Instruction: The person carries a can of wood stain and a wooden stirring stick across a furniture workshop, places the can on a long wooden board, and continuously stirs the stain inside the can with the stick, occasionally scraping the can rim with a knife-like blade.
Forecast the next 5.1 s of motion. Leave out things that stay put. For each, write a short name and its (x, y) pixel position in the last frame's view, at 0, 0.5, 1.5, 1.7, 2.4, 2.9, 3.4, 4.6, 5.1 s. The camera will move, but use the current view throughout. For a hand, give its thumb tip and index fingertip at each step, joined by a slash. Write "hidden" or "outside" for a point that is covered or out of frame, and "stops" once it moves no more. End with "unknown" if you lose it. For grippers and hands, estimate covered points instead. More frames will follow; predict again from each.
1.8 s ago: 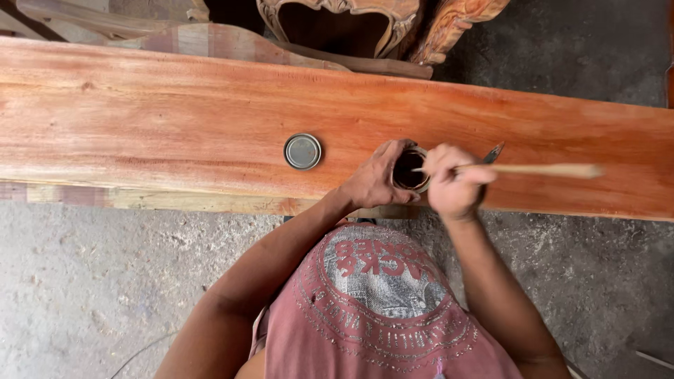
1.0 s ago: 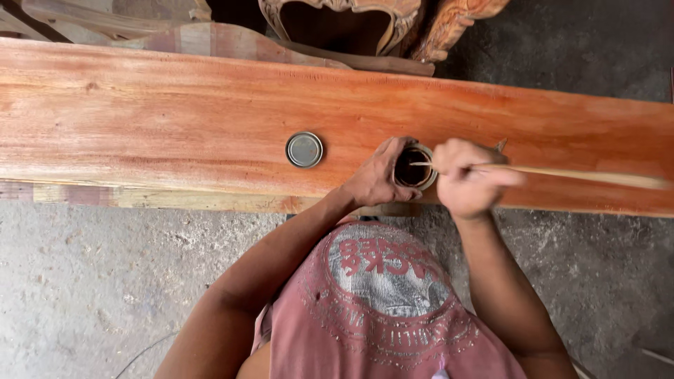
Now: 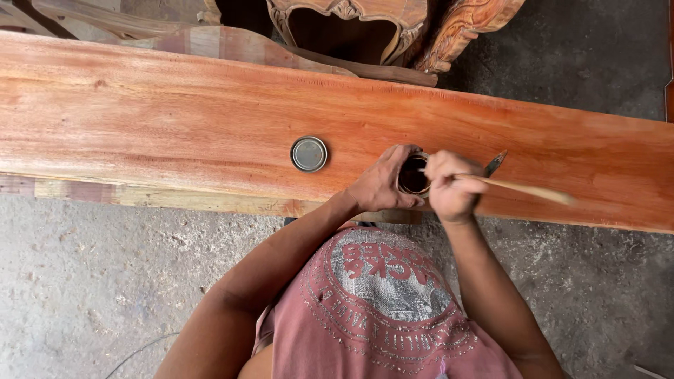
long wooden stirring stick: (497, 183) (496, 171) (504, 178) (519, 177) (482, 170) (495, 176) (506, 172) (525, 187) (503, 185)
open can of wood stain: (415, 174) (415, 174) (412, 177) (414, 176) (402, 179) (409, 176) (412, 177) stops
left hand: (420, 204)/(417, 148) (419, 204)/(418, 148) (412, 205)/(420, 152) (411, 205)/(419, 152) (406, 206)/(414, 157) (408, 206)/(417, 152) (410, 207)/(420, 155) (417, 207)/(424, 153) (416, 205)/(424, 151)
right hand: (488, 192)/(449, 187) (482, 175)/(443, 180) (474, 178)/(446, 191) (489, 178)/(457, 187) (470, 181)/(428, 183) (497, 177)/(448, 188) (492, 184)/(449, 189) (503, 198)/(455, 196) (487, 182)/(451, 191)

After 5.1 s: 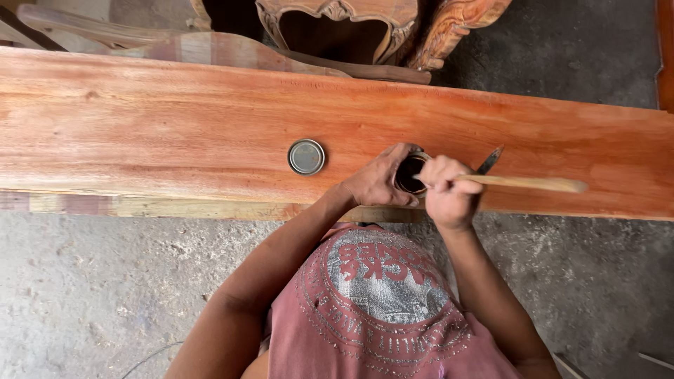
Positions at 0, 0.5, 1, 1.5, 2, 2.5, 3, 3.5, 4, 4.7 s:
long wooden stirring stick: (499, 180) (508, 185) (474, 163) (517, 180) (468, 178) (480, 177) (530, 180) (503, 178) (489, 174) (478, 179)
left hand: (413, 203)/(419, 149) (411, 204)/(417, 151) (407, 202)/(412, 152) (407, 202)/(420, 155) (412, 203)/(405, 140) (408, 202)/(410, 149) stops
right hand: (482, 178)/(447, 188) (473, 181)/(445, 189) (454, 170)/(424, 173) (486, 181)/(444, 184) (470, 188)/(426, 183) (462, 178)/(433, 182) (503, 189)/(449, 189) (488, 197)/(445, 196) (471, 184)/(441, 191) (476, 180)/(437, 187)

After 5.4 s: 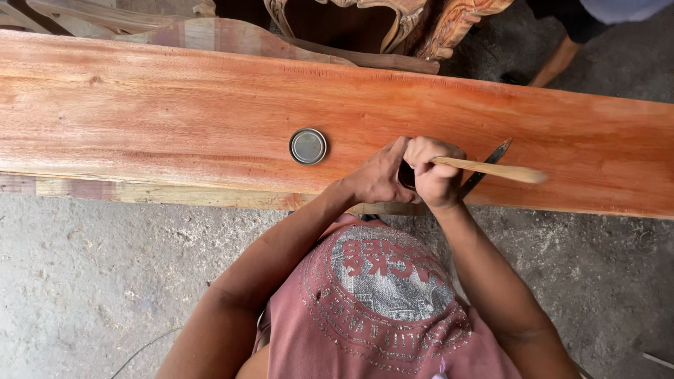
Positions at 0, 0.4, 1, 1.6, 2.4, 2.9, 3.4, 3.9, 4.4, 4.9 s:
long wooden stirring stick: (477, 166) (498, 179) (519, 195) (498, 196) (523, 193) (491, 188) (504, 168) (525, 177) (501, 169) (518, 177)
open can of wood stain: (408, 174) (422, 172) (417, 164) (412, 167) (416, 166) (409, 165) (414, 163) stops
left hand: (416, 202)/(412, 153) (421, 204)/(423, 150) (410, 196)/(425, 132) (416, 200)/(415, 140) (415, 201)/(414, 137) stops
right hand: (457, 173)/(431, 174) (470, 179)/(445, 191) (485, 178)/(465, 190) (461, 163)/(456, 187) (464, 166)/(461, 190) (446, 163)/(445, 185) (456, 144)/(455, 173) (459, 147)/(457, 177) (455, 144)/(452, 169) (461, 147)/(454, 175)

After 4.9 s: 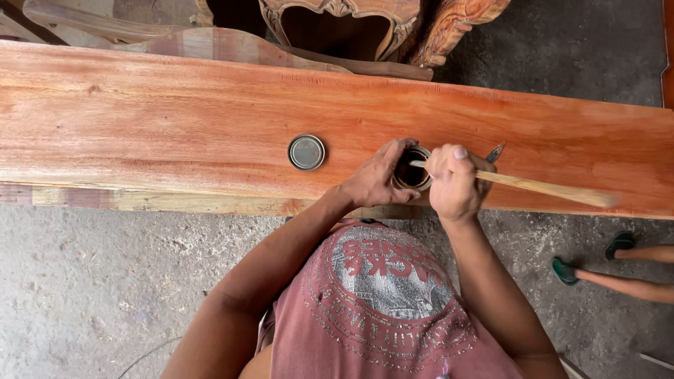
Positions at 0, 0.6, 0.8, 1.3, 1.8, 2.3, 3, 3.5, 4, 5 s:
long wooden stirring stick: (512, 181) (537, 196) (494, 177) (478, 178) (466, 189) (473, 187) (488, 154) (495, 183) (488, 197) (521, 190)
right hand: (456, 153)/(450, 180) (469, 160)/(465, 187) (452, 153)/(451, 182) (441, 152)/(440, 177) (434, 162)/(436, 188) (440, 163)/(439, 184) (442, 142)/(440, 168) (451, 159)/(449, 183) (451, 157)/(446, 185) (462, 163)/(456, 192)

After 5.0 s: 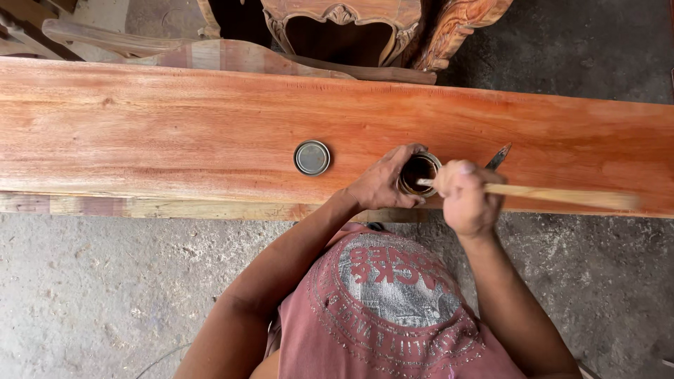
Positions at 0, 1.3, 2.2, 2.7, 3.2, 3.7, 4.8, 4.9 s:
long wooden stirring stick: (527, 192) (501, 193) (533, 175) (510, 210) (506, 173) (512, 185) (507, 163) (549, 165)
left hand: (419, 203)/(422, 147) (418, 206)/(423, 149) (416, 201)/(429, 149) (419, 203)/(397, 140) (413, 196)/(409, 141) (419, 193)/(416, 137) (419, 197)/(420, 140) (421, 198)/(422, 140)
right hand: (465, 165)/(461, 194) (466, 164)/(465, 193) (482, 154)/(473, 185) (483, 177)/(462, 199) (450, 148)/(443, 176) (458, 151)/(453, 179) (459, 145)/(455, 175) (467, 144)/(461, 174)

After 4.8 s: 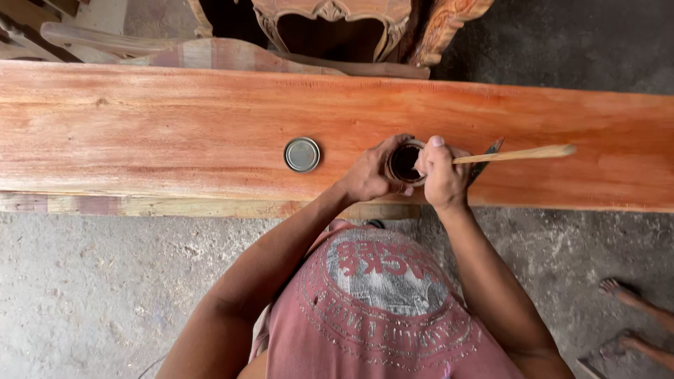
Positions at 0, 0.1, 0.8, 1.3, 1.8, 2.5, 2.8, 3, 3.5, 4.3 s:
long wooden stirring stick: (495, 156) (536, 156) (507, 156) (524, 164) (514, 149) (506, 169) (525, 173) (527, 163) (491, 154) (502, 161)
right hand: (446, 139)/(444, 170) (453, 137)/(449, 168) (457, 129)/(451, 159) (454, 134)/(450, 166) (447, 130)/(441, 159) (451, 135)/(449, 166) (455, 143)/(452, 174) (455, 141)/(452, 172) (443, 135)/(443, 162) (455, 144)/(447, 174)

